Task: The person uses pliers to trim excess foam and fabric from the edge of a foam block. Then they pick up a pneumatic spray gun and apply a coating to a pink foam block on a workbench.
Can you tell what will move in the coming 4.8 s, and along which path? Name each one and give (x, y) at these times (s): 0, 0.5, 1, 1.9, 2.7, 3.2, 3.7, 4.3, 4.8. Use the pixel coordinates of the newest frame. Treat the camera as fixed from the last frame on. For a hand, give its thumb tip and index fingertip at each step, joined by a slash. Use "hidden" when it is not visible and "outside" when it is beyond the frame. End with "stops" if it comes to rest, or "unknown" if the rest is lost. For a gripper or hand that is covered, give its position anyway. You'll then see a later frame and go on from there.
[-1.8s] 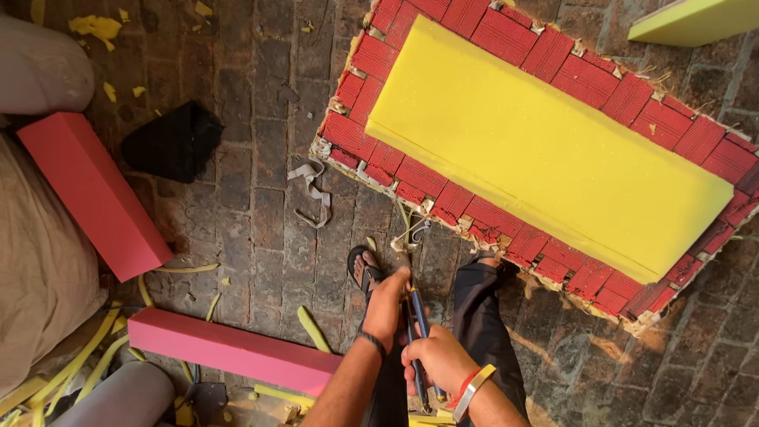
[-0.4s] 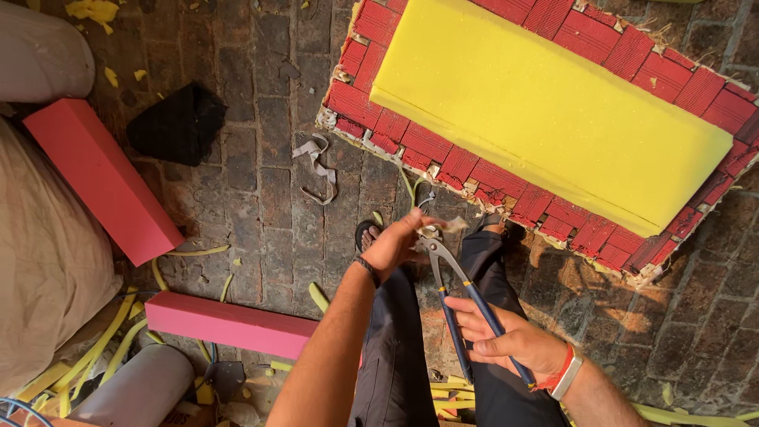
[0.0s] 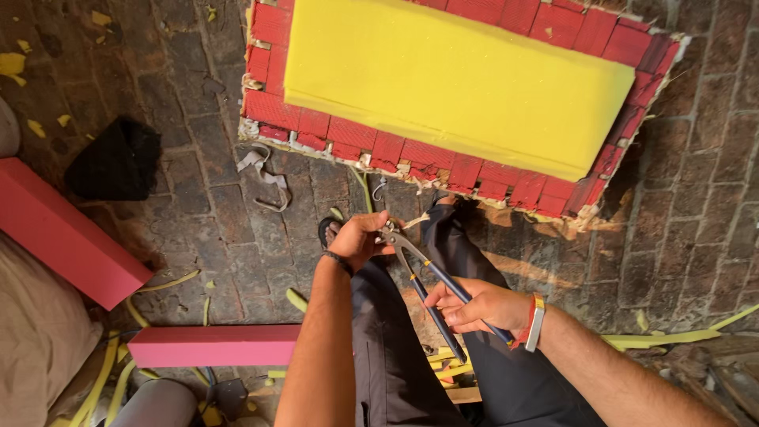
blue-handled pliers: (429, 282) (532, 319) (644, 365) (727, 263) (611, 210) (599, 217) (595, 211) (588, 197) (608, 202)
long beige fabric scrap: (412, 222) (449, 254) (513, 269) (436, 231) stops
left hand: (383, 213)/(397, 226) (451, 281)/(454, 277) (538, 299)/(543, 303) (618, 259)/(624, 256) (555, 223)/(538, 223) (546, 198)/(537, 192) (564, 199)/(564, 190) (550, 191)/(560, 184) (591, 182)/(593, 186)
right hand: (449, 319)/(434, 304) (590, 363)/(566, 349) (718, 414)/(684, 394) outside (641, 228)/(623, 222) (619, 239)/(602, 233) (594, 221)/(592, 227) (588, 217)/(583, 216) (618, 216)/(617, 214)

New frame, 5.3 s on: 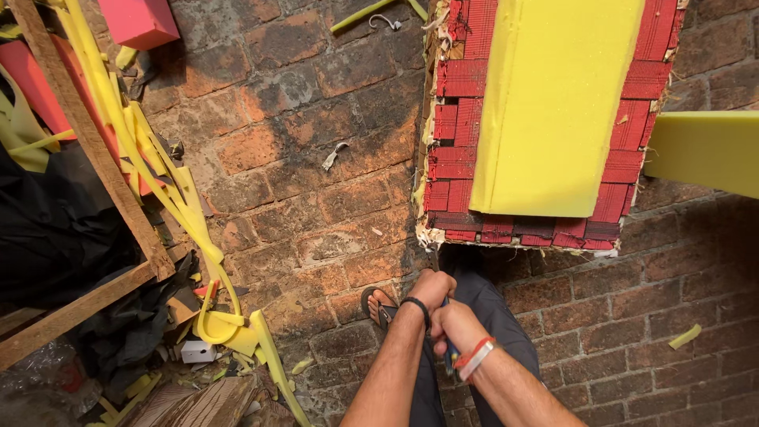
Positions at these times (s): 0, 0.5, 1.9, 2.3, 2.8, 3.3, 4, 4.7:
blue-handled pliers: (442, 308) (446, 357) (454, 288) (464, 283) (464, 274) (465, 275) (455, 337) (429, 310)
small white fabric scrap: (431, 240) (415, 265) (297, 199) stops
tiny pale fabric scrap: hidden hidden hidden hidden hidden hidden (428, 258) (368, 198)
left hand: (452, 289)/(448, 276) (408, 277)/(428, 279) (447, 275)/(447, 265) (453, 285)/(448, 269) (451, 270)/(451, 261) (451, 259)/(454, 256) (429, 284)/(442, 292) (397, 267)/(394, 273)
right hand: (433, 326)/(434, 321) (444, 406)/(447, 391) (449, 305)/(437, 295) (469, 288)/(464, 290) (459, 274)/(465, 274) (454, 279)/(450, 282) (454, 392)/(453, 377) (435, 332)/(431, 331)

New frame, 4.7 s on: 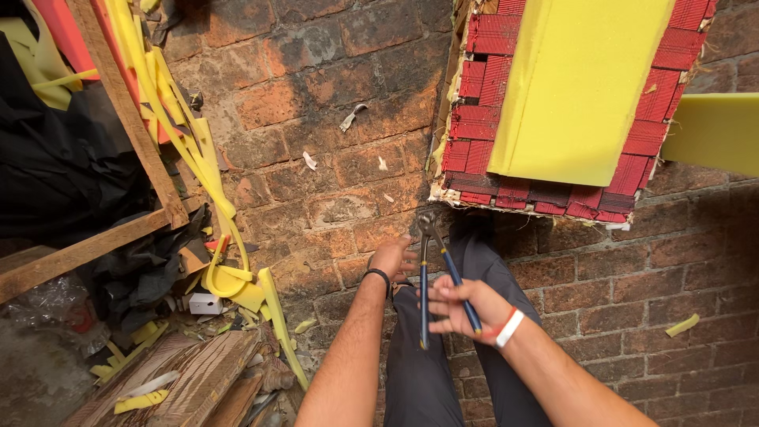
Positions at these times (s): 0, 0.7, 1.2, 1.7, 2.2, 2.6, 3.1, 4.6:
blue-handled pliers: (438, 270) (425, 238) (426, 231) (430, 221) (448, 239) (500, 294) (472, 296) (553, 247)
tiny pale fabric scrap: (382, 163) (364, 139) stops
frayed cream fabric scrap: hidden hidden hidden hidden hidden (480, 234) (454, 232) (355, 232)
left hand: (407, 232)/(402, 239) (402, 232)/(399, 228) (408, 229)/(407, 225) (408, 215)/(407, 220) (455, 212)/(451, 230) (509, 267)/(501, 273) (448, 221)/(456, 219) (391, 231)/(395, 233)
right hand: (442, 291)/(438, 290) (426, 257)/(421, 255) (428, 235)/(417, 243) (444, 204)/(405, 221) (439, 230)/(433, 234) (497, 323)/(492, 321) (472, 334)/(465, 301) (551, 269)/(547, 245)

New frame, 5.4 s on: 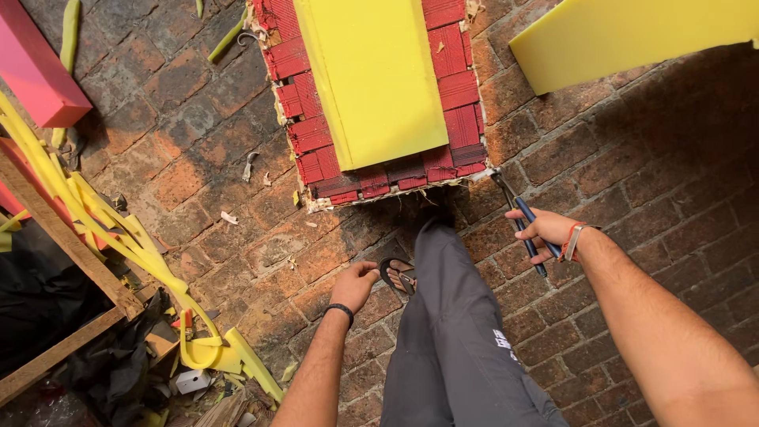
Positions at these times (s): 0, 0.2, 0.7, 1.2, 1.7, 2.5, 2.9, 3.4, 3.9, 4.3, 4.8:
blue-handled pliers: (524, 219) (519, 216) (503, 217) (491, 236) (463, 279) (532, 227) (531, 202) (511, 191) (492, 242) (481, 280) (506, 254)
left hand: (377, 271)/(375, 266) (391, 271)/(388, 268) (450, 229)/(449, 230) (499, 204)/(500, 214) (412, 199)/(424, 194) (417, 234)/(410, 222) (428, 235)/(426, 226) (442, 227)/(441, 220) (479, 206)/(479, 219) (454, 213)/(459, 223) (405, 203)/(384, 195)
right hand: (516, 235)/(505, 215) (511, 232)/(503, 216) (500, 237)/(493, 232) (485, 250)/(481, 251) (471, 318)/(459, 306) (525, 242)/(515, 233) (527, 220)/(530, 213) (529, 205)/(533, 193) (490, 265)/(489, 260) (475, 305)/(461, 287) (511, 268)/(490, 260)

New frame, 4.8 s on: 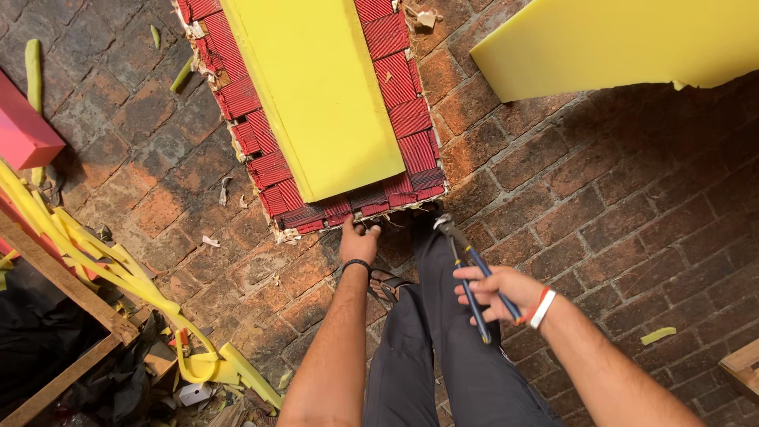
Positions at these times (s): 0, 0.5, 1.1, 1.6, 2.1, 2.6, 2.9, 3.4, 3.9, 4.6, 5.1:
blue-handled pliers: (472, 270) (486, 225) (476, 218) (445, 259) (415, 368) outside outside outside outside outside outside
left hand: (373, 222)/(354, 214) (413, 250)/(405, 242) (416, 239)/(412, 231) (414, 228)/(420, 232) (359, 227)/(366, 220) (263, 350)/(269, 343) outside/(207, 417) outside outside outside outside
right hand: (475, 286)/(458, 275) (483, 227)/(467, 234) (480, 212)/(457, 227) (454, 285)/(444, 265) (431, 379)/(415, 339) outside/(437, 418) outside/(483, 374) (438, 421)/(401, 361) outside outside outside

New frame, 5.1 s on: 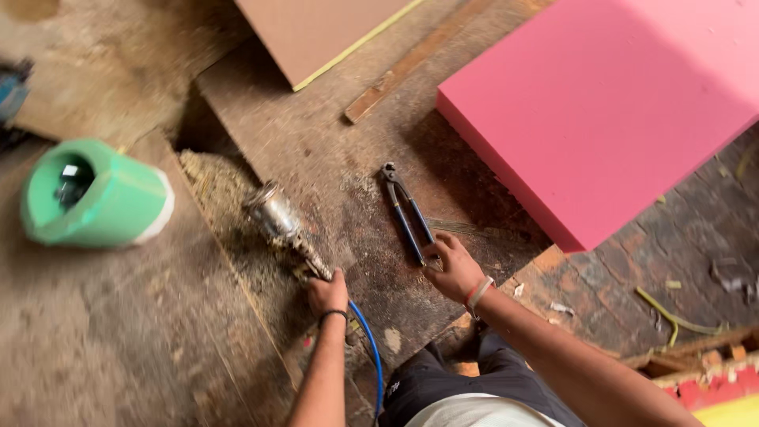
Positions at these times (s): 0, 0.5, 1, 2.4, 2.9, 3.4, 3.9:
metal pneumatic spray gun: (285, 228) (282, 237) (507, 157) (556, 77) (608, 112) (698, 52) outside
blue air hose: (375, 353) (365, 359) (490, 364) (546, 378) outside outside (757, 276)
left hand: (340, 267)/(321, 281) (327, 281)/(303, 272) (491, 261)/(480, 238) (469, 386)/(483, 421) (649, 387)/(637, 414) (539, 406)/(517, 405) (597, 267)/(586, 258)
right hand: (426, 272)/(426, 252) (431, 300)/(433, 288) (466, 237)/(509, 196) (545, 155)/(538, 121) (628, 173)/(607, 148) (701, 99)/(697, 80) outside

